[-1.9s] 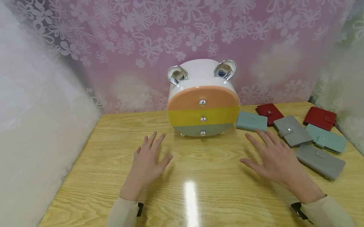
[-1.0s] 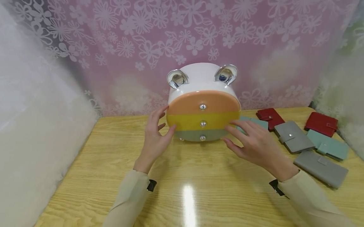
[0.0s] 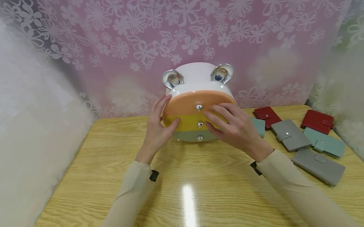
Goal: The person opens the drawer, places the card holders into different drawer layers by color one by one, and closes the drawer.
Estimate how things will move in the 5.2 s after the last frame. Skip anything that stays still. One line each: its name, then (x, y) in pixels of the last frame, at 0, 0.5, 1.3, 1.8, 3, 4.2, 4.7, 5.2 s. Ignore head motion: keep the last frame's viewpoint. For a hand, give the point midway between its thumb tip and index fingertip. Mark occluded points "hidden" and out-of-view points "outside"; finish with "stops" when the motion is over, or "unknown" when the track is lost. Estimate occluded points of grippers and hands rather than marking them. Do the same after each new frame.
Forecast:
orange drawer: (199, 105) (199, 105) (199, 105) (199, 105) (200, 106) (201, 109) (202, 110) (202, 112)
left hand: (179, 108) (180, 107) (181, 107) (180, 107) (174, 110) (171, 103) stops
right hand: (208, 119) (203, 115) (198, 112) (199, 110) (200, 111) (201, 118) (202, 121) (202, 125)

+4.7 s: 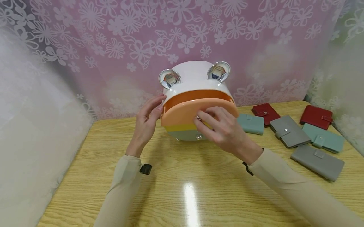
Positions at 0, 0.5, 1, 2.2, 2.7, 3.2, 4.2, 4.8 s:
orange drawer: (199, 109) (199, 111) (200, 113) (201, 116) stops
left hand: (168, 102) (168, 103) (168, 102) (169, 103) (169, 103) (169, 103) (167, 87) (173, 77)
right hand: (199, 120) (199, 124) (200, 128) (202, 136) (203, 138) (204, 139) (235, 133) (254, 123)

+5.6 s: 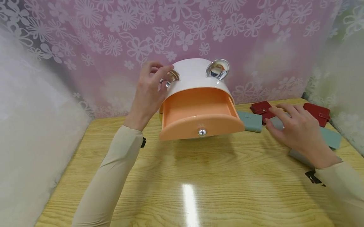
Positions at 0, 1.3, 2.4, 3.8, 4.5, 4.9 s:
red card holder with buckle strap: (316, 114) (316, 114) (310, 113) (307, 103) (301, 101) (298, 99)
right hand: (272, 114) (309, 108) (308, 118) (307, 109) (299, 108) (298, 106)

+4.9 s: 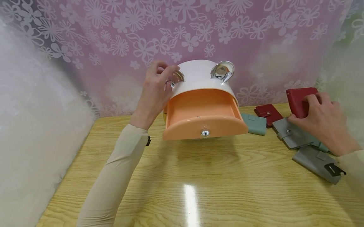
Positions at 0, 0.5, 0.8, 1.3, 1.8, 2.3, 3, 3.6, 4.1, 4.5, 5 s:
red card holder with buckle strap: (303, 102) (301, 99) (299, 96) (294, 90) (285, 89) (276, 91) (266, 98) (262, 104) (257, 108) (251, 108) (243, 106)
right hand: (303, 109) (301, 108) (299, 105) (295, 100) (286, 100) (278, 104) (272, 111) (272, 111) (268, 112) (263, 111) (255, 108)

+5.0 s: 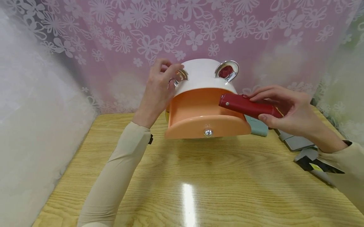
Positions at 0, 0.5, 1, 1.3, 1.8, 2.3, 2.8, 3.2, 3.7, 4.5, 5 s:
red card holder with buckle strap: (247, 107) (242, 105) (235, 107) (232, 109) (232, 107) (232, 107) (220, 108) (215, 110) stops
right hand: (260, 109) (256, 109) (249, 110) (245, 111) (251, 113) (259, 110) (247, 112) (245, 112) (255, 106) (263, 103) (264, 105)

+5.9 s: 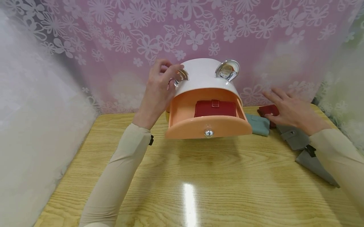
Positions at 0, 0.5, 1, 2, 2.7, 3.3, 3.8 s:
red card holder with snap button: (271, 114) (271, 114) (271, 114) (269, 110) (271, 106) (275, 102) (276, 98)
right hand: (266, 105) (268, 114) (269, 115) (269, 116) (271, 113) (274, 111) (279, 108)

